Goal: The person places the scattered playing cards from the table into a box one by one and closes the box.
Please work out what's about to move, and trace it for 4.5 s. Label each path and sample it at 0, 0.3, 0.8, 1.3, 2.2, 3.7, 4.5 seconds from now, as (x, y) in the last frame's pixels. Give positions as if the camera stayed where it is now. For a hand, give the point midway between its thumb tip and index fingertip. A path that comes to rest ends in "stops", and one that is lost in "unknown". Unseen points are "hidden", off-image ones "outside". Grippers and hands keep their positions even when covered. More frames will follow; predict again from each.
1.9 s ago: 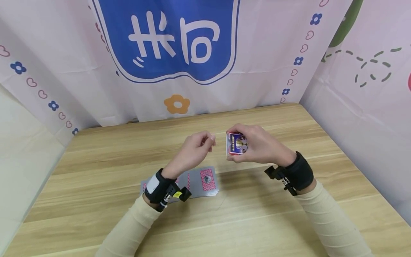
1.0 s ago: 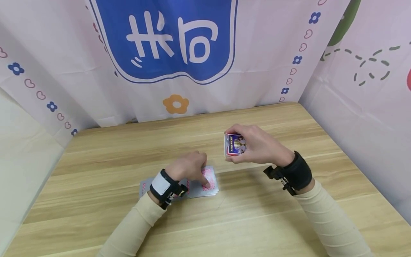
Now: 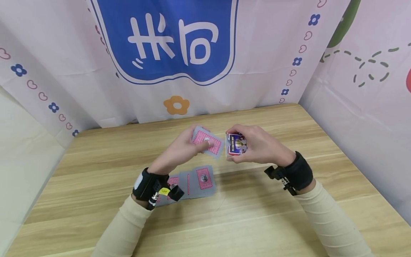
pink-backed playing card: (207, 142) (209, 140) (220, 145) (223, 145) hidden hidden hidden
pink-backed playing card: (204, 178) (204, 178) (204, 178) (204, 178) (204, 178) (208, 144) (211, 143)
left hand: (205, 138) (206, 135) (216, 140) (214, 144) (203, 164) (204, 139) (206, 136)

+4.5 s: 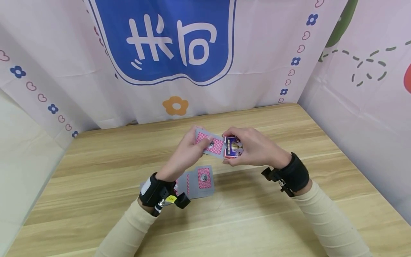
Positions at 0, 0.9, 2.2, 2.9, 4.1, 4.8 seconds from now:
pink-backed playing card: (210, 143) (221, 146) hidden hidden hidden hidden
pink-backed playing card: (204, 178) (204, 178) (205, 177) (206, 175) (208, 143) (222, 143)
left hand: (205, 136) (213, 146) (206, 175) (204, 176) (203, 134) (206, 137)

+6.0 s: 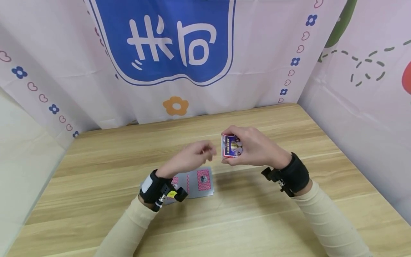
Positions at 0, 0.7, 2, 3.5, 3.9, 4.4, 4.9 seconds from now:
pink-backed playing card: (204, 180) (205, 179) (204, 141) (221, 148) hidden hidden hidden
left hand: (209, 155) (202, 175) (199, 134) (213, 154) (208, 155) (204, 175) (205, 179)

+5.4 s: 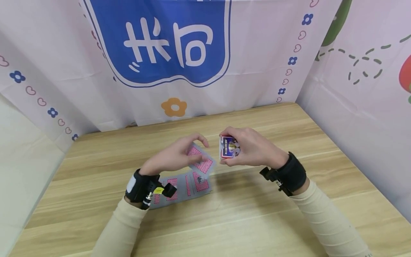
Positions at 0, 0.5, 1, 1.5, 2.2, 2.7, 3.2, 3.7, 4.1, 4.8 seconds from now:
pink-backed playing card: (200, 159) (203, 148) (210, 150) (219, 146) hidden hidden hidden hidden hidden hidden
pink-backed playing card: (201, 181) (201, 181) (201, 181) (201, 181) (201, 181) (201, 181) (201, 181) (201, 170) (199, 152) (212, 150)
left hand: (201, 153) (201, 138) (207, 138) (204, 143) (213, 147) (201, 170) (201, 178) (199, 163) (197, 145) (208, 139)

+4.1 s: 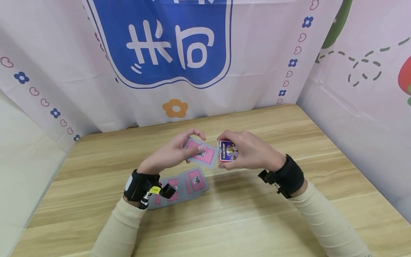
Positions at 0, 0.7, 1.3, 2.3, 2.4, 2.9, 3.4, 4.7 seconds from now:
pink-backed playing card: (201, 152) (213, 151) (218, 150) hidden hidden hidden hidden hidden
pink-backed playing card: (196, 181) (196, 181) (196, 181) (196, 182) (196, 182) (198, 180) (204, 173) (213, 149)
left hand: (199, 145) (209, 139) (212, 153) (200, 178) (200, 177) (200, 178) (202, 163) (199, 139)

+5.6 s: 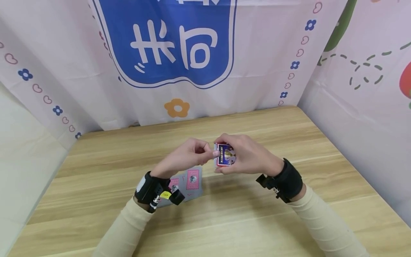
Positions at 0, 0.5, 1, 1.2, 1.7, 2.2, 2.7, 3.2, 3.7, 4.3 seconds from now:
pink-backed playing card: (193, 179) (193, 179) (193, 180) (192, 180) (195, 158) (198, 149) (212, 148) (217, 150) hidden hidden
left hand: (207, 158) (202, 162) (191, 179) (190, 178) (196, 150) (196, 138) (205, 138) (209, 154) (197, 155) (190, 176)

